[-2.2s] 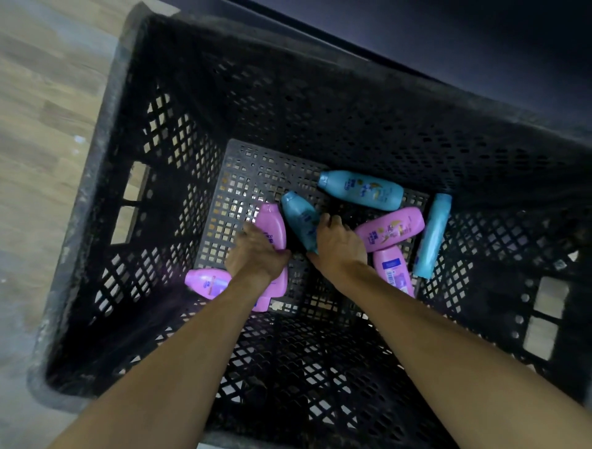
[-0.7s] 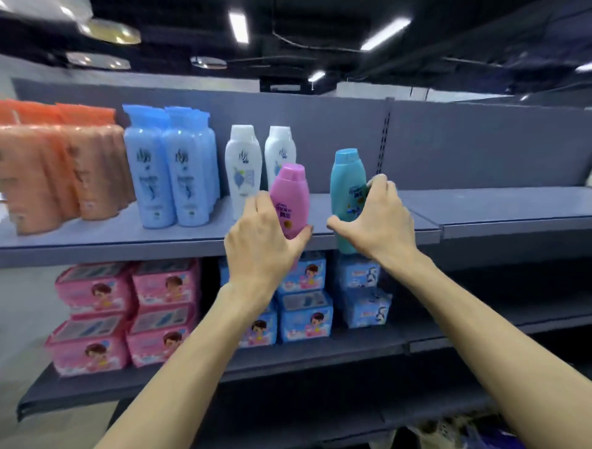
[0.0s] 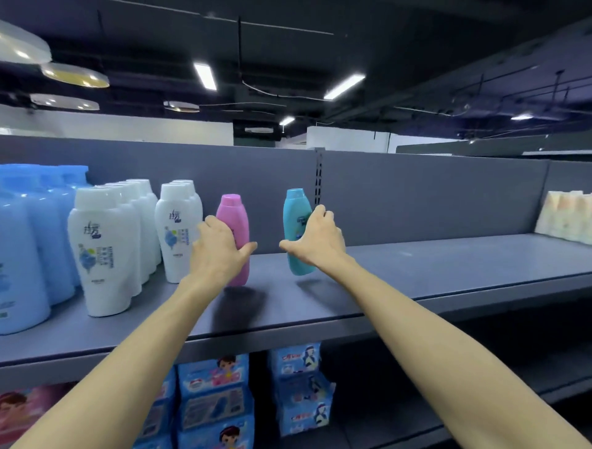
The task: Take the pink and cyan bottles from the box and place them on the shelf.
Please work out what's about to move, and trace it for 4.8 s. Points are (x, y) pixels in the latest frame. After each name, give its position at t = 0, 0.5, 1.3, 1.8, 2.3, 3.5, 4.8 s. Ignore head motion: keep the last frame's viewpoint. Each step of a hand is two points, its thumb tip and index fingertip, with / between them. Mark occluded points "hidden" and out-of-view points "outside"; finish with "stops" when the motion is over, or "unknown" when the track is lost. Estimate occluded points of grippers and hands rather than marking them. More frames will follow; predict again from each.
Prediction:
pink bottle: (233, 240) (241, 232) (235, 223) (227, 224) stops
cyan bottle: (298, 231) (292, 229) (280, 222) stops
left hand: (254, 243)/(221, 234) (257, 236)/(228, 226) (251, 228)/(222, 219) (244, 229)/(214, 222) (243, 243)/(224, 228) outside outside
right hand: (282, 243)/(312, 221) (277, 239)/(302, 223) (267, 232)/(291, 219) (267, 232)/(291, 220) (267, 244)/(294, 226) outside outside

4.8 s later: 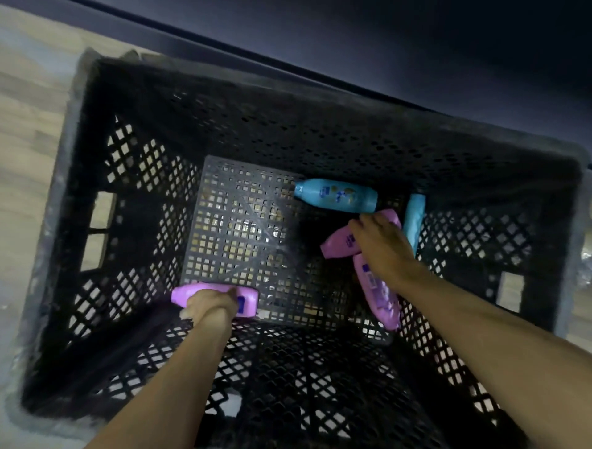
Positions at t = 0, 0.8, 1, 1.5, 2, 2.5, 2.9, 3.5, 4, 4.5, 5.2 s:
pink bottle: (216, 298) (265, 254) (272, 252) (317, 227) hidden hidden hidden hidden hidden hidden hidden
pink bottle: (359, 235) (349, 233) (343, 229) outside hidden hidden hidden hidden hidden hidden hidden
left hand: (234, 286)/(200, 305) (280, 272)/(252, 259) (290, 274)/(258, 251) (376, 298)/(268, 232) unknown
right hand: (375, 258)/(356, 226) (369, 244)/(357, 215) (360, 245)/(352, 210) (477, 265)/(577, 175) unknown

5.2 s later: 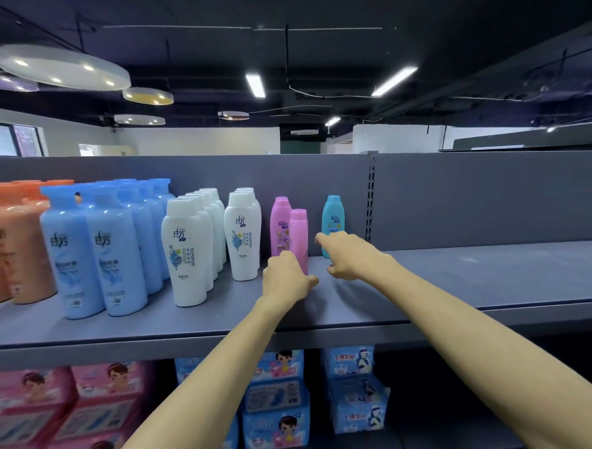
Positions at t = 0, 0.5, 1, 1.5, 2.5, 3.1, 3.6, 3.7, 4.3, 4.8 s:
pink bottle: (298, 248) (295, 250) (287, 243) (283, 238) stops
left hand: (313, 278)/(291, 270) (286, 279)/(277, 264) (269, 261)/(272, 252) (261, 259)/(262, 252) (243, 282)/(238, 268) outside outside outside outside outside
right hand: (332, 264)/(324, 246) (297, 263)/(303, 243) (289, 253)/(298, 236) (285, 248)/(292, 232) (279, 278)/(292, 258) outside outside outside outside outside

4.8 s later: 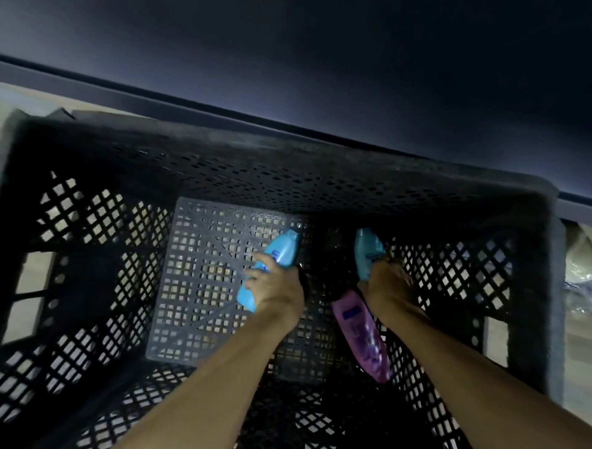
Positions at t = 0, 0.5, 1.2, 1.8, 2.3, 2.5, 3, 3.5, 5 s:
cyan bottle: (268, 269) (269, 264) (283, 265) hidden hidden hidden hidden hidden hidden
cyan bottle: (371, 262) (371, 261) (385, 245) hidden hidden hidden hidden hidden hidden
left hand: (279, 287)/(277, 263) (279, 287)/(253, 266) (312, 300)/(267, 278) unknown
right hand: (363, 281)/(383, 266) (361, 280)/(384, 265) (351, 283)/(407, 233) unknown

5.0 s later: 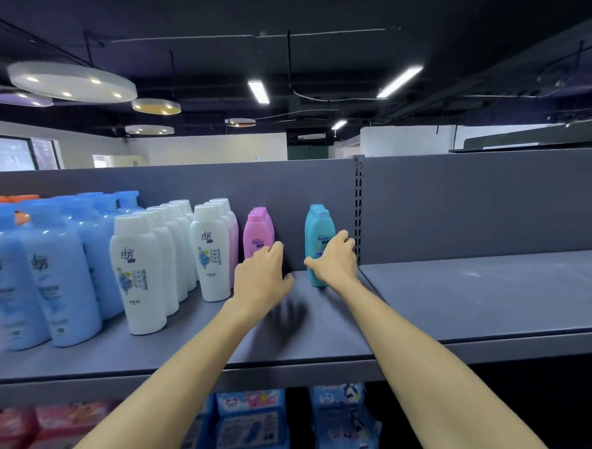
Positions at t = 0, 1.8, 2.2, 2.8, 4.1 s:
pink bottle: outside outside outside outside (244, 424)
left hand: (287, 270)/(276, 258) outside unknown
right hand: (307, 262)/(335, 244) outside outside outside outside

